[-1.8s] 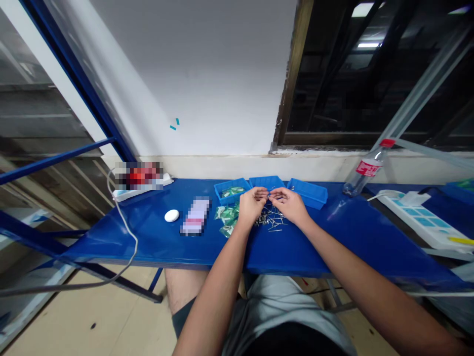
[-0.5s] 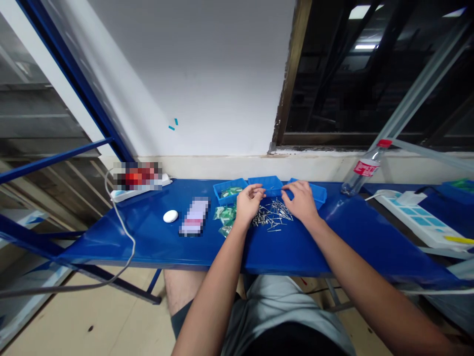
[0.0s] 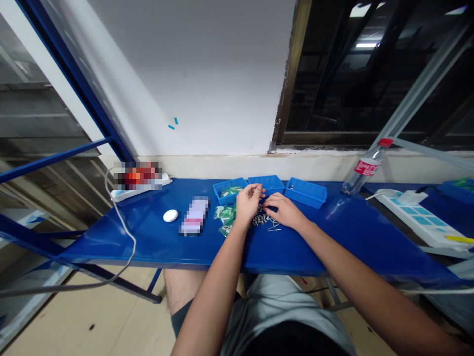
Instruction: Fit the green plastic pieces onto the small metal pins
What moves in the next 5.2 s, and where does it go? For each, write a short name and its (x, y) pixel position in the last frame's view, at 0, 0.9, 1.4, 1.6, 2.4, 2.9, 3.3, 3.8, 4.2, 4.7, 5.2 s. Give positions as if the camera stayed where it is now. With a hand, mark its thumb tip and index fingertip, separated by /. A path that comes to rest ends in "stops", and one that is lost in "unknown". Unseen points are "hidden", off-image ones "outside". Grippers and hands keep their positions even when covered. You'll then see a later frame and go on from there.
small metal pin: hidden (269, 195) (270, 196) (271, 197) (268, 198) (269, 195) (269, 195) (290, 186) hidden hidden hidden
left hand: (262, 186)/(263, 187) (268, 195)/(270, 194) (271, 196)/(272, 192) (272, 196)/(273, 197) (266, 199)/(270, 190) (267, 199)/(271, 195) (265, 199)/(269, 193) stops
right hand: (264, 210)/(260, 211) (270, 197)/(272, 194) (273, 198)/(271, 196) (272, 199)/(271, 196) (270, 202)/(268, 197) (272, 197)/(270, 195) (270, 199)/(272, 195) (291, 190)/(287, 187) (291, 189)/(287, 189) (275, 204)/(271, 201) (276, 202)/(269, 202)

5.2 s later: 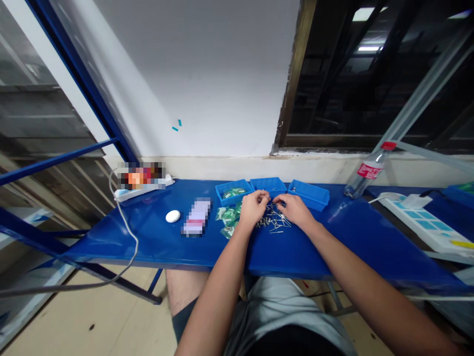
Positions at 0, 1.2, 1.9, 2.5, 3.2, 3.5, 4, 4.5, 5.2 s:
left hand: (266, 198)/(270, 196) (274, 197)/(274, 191) (273, 205)/(275, 194) (272, 197)/(267, 183) (255, 189)/(255, 183) (254, 190)/(255, 183) (271, 194)/(267, 186) (269, 198)/(268, 186) (269, 197)/(270, 191)
right hand: (278, 204)/(271, 203) (276, 198)/(275, 195) (273, 199)/(274, 203) (272, 200)/(271, 201) (269, 196)/(269, 199) (264, 210)/(256, 212) (276, 194)/(278, 191) (274, 198)/(276, 191) (278, 191)/(280, 188)

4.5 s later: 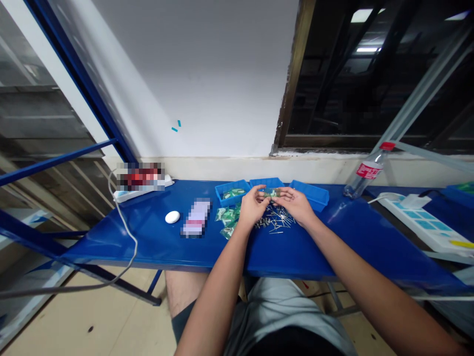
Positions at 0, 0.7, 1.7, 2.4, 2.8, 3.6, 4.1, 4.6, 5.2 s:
small bag of green plastic pieces: (270, 194) (267, 194) (269, 192) (266, 194) (271, 192) (268, 193) (260, 187) (240, 191) (238, 191)
left hand: (269, 199)/(268, 187) (269, 197)/(269, 192) (270, 198)/(269, 189) (269, 197)/(270, 192) (272, 198)/(269, 188) (271, 199)/(269, 188) (262, 192)/(261, 185) (243, 191)/(244, 190) (262, 194)/(265, 191)
right hand: (274, 199)/(276, 191) (278, 192)/(279, 188) (274, 196)/(275, 191) (277, 192)/(276, 192) (275, 195)/(276, 194) (274, 198)/(275, 193) (276, 194)/(275, 192) (272, 200)/(270, 199) (273, 206)/(268, 204)

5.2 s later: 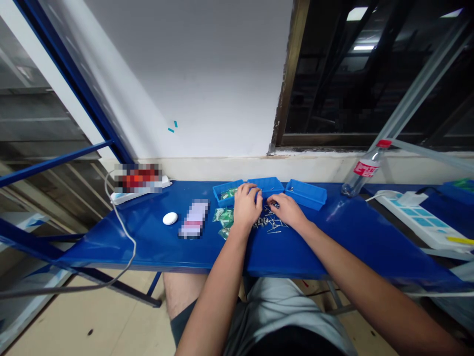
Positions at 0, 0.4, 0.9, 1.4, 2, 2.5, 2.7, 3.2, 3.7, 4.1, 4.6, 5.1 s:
left hand: (260, 193)/(262, 191) (264, 197)/(268, 195) (268, 196)/(273, 195) (269, 200)/(263, 196) (268, 198)/(265, 187) (269, 200)/(266, 187) (266, 200)/(263, 186) (266, 204)/(268, 189) (269, 199)/(269, 186) (261, 190)/(261, 184) stops
right hand: (271, 205)/(266, 203) (273, 203)/(266, 203) (275, 197)/(273, 192) (271, 196)/(272, 191) (272, 202)/(269, 193) (271, 202)/(268, 200) (271, 202)/(267, 197) (269, 200)/(269, 202) (275, 194)/(274, 200) (270, 196)/(270, 198) (270, 196)/(270, 200) (269, 208)/(265, 208)

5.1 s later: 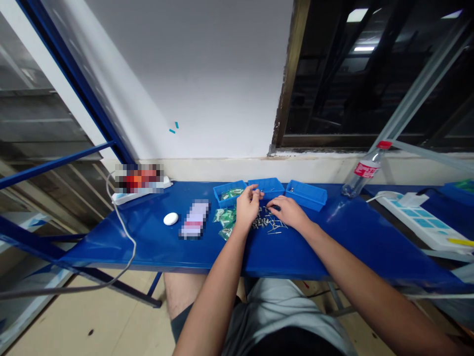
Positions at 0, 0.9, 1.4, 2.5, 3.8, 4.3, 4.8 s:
small metal pin: hidden (268, 198) (270, 200) (271, 198) (276, 190) hidden hidden
left hand: (258, 190)/(260, 187) (267, 198)/(269, 194) (269, 203)/(265, 198) (270, 198)/(266, 187) (261, 195)/(267, 191) (255, 189)/(260, 187) (269, 197)/(272, 196)
right hand: (270, 209)/(265, 209) (269, 200)/(271, 198) (271, 198)/(273, 195) (270, 201)/(271, 201) (275, 189)/(274, 195) (265, 211)/(262, 211) (274, 199)/(271, 198)

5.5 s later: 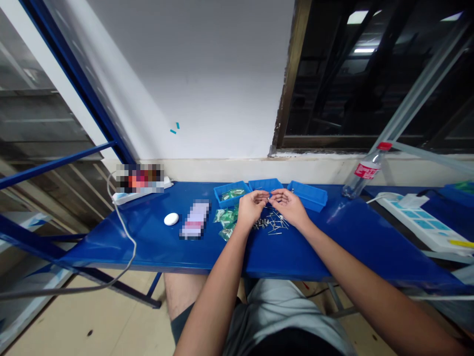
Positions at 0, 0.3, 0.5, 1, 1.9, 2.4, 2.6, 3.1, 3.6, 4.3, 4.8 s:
small metal pin: (269, 197) (270, 198) (270, 199) (270, 200) (284, 192) hidden hidden hidden hidden hidden hidden
right hand: (270, 200)/(272, 195) (272, 202)/(270, 198) (273, 203)/(270, 200) (269, 201)/(273, 198) (285, 196)/(283, 192) (289, 196)/(284, 195) (273, 211)/(270, 210) (271, 214)/(267, 215) (272, 205)/(267, 203) (274, 201)/(270, 199) (272, 201)/(269, 198)

